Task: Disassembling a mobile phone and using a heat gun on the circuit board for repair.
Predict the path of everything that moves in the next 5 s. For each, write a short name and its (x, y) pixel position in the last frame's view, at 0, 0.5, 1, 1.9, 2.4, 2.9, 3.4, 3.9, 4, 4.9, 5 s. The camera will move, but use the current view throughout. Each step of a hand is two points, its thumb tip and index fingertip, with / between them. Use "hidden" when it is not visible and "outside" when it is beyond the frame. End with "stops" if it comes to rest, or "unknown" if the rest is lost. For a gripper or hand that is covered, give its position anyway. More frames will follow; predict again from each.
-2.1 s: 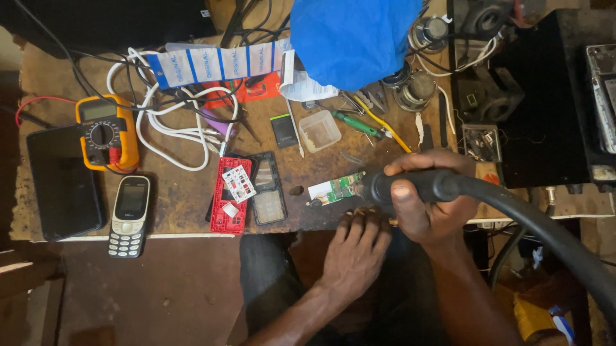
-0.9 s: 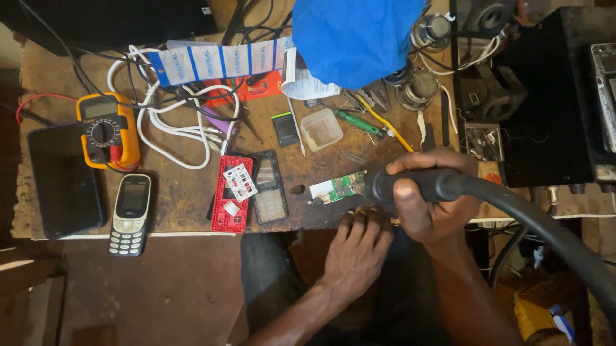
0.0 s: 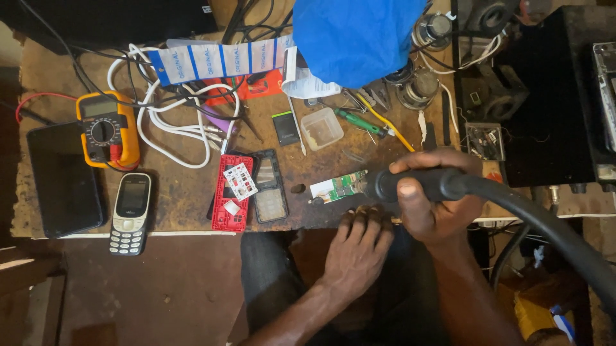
right hand: (402, 182)/(422, 157) (416, 179)/(432, 154) (415, 181)/(433, 155) (407, 181)/(427, 155) (395, 181)/(412, 155) (394, 183)/(414, 156) (396, 183)/(413, 157) (397, 181)/(417, 155) (398, 181)/(416, 155) (402, 179)/(419, 153) (403, 176)/(423, 152)

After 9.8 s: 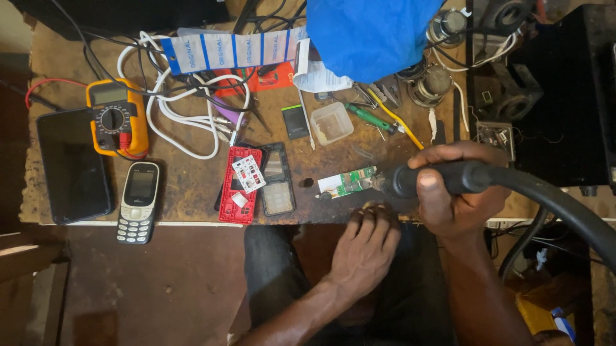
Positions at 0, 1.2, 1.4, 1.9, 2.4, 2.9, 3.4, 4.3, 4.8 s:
right hand: (424, 173)/(443, 149) (415, 177)/(431, 153) (415, 177)/(434, 152) (413, 176)/(430, 153) (416, 175)/(434, 152) (420, 174)/(438, 151) (428, 170)/(448, 148) stops

